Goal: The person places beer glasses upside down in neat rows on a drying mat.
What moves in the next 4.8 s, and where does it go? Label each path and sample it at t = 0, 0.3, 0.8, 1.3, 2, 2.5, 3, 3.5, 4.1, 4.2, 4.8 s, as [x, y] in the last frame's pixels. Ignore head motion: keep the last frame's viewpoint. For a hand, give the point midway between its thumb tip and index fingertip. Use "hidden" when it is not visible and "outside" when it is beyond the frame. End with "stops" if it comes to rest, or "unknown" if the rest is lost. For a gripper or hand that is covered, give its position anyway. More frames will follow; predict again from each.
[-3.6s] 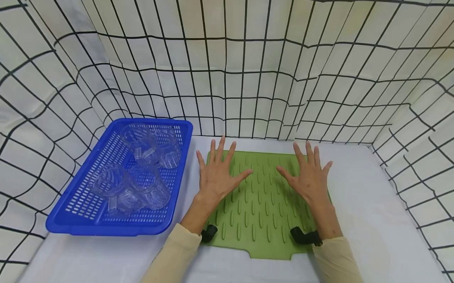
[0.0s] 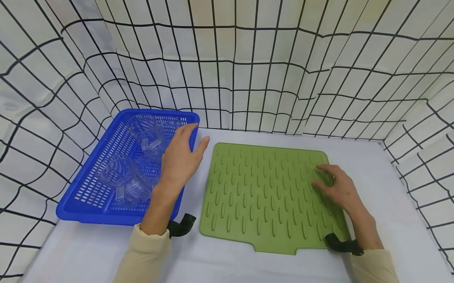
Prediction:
clear glass beer mug with handle: [153, 175] [153, 175] [153, 175] [153, 175] [153, 175] [153, 175] [153, 175] [157, 175] [158, 168] [158, 166] [159, 154]
left hand: [194, 130] [185, 131] [173, 133] [160, 136] [159, 147] [158, 156] [157, 164] [158, 169] [153, 157] [152, 154] [140, 141]

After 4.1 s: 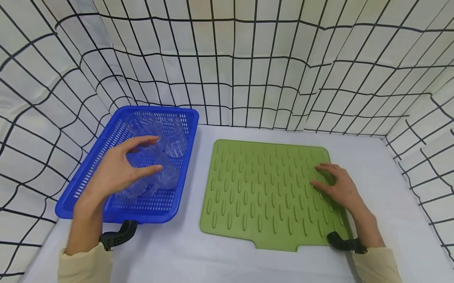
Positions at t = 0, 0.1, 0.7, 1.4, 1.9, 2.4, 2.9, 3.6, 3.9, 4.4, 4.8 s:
clear glass beer mug with handle: [156, 167] [156, 165] [157, 153] [166, 140] [176, 136] [185, 137] [194, 135] [205, 134] [210, 135] [216, 136] [222, 138]
left hand: [152, 154] [151, 151] [139, 138] [136, 128] [145, 124] [153, 123] [163, 122] [172, 122] [178, 122] [185, 124] [191, 126]

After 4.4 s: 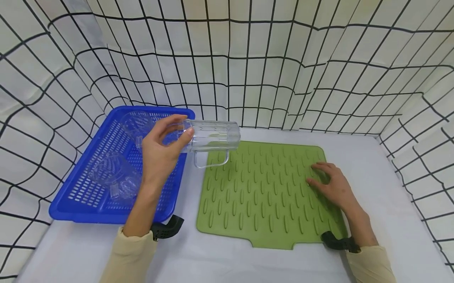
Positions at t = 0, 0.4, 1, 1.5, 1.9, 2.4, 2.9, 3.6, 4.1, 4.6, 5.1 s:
clear glass beer mug with handle: [211, 136] [216, 138] [225, 140] [234, 141] [239, 143] [245, 146] [251, 148] [255, 151] [258, 152] [262, 153] [266, 153]
left hand: [181, 124] [187, 126] [197, 129] [208, 130] [212, 132] [217, 134] [221, 135] [225, 138] [227, 139] [231, 143] [235, 146]
right hand: [300, 172] [301, 170] [299, 161] [294, 158] [290, 157] [283, 155] [278, 152] [270, 153] [270, 154] [274, 156] [278, 154]

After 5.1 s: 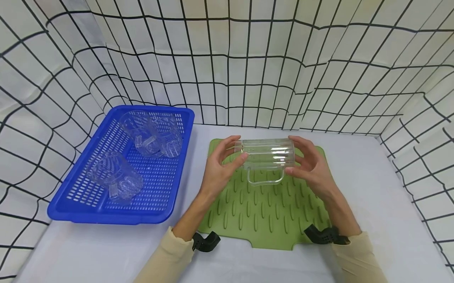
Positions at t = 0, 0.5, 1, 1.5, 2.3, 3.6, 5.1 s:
clear glass beer mug with handle: [266, 153] [273, 149] [280, 146] [287, 147] [292, 147] [297, 148] [310, 148]
left hand: [235, 146] [233, 148] [229, 155] [226, 161] [223, 168] [223, 175] [223, 175]
right hand: [278, 154] [287, 147] [290, 145] [294, 145] [298, 144] [302, 144] [309, 140]

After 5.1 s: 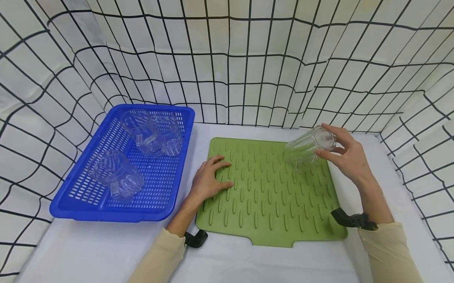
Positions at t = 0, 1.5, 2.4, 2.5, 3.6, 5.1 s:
right hand: [309, 138] [310, 138] [306, 137] [307, 136] [307, 136] [324, 143]

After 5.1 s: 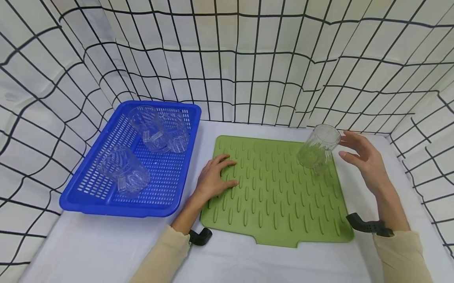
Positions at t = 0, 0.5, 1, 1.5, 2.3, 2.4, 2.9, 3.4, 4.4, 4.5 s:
left hand: [228, 172] [228, 172] [228, 171] [228, 172] [228, 171] [228, 171] [228, 172] [228, 170] [229, 153] [229, 152]
right hand: [331, 143] [331, 151] [325, 160] [322, 170] [317, 176] [317, 176] [314, 184] stops

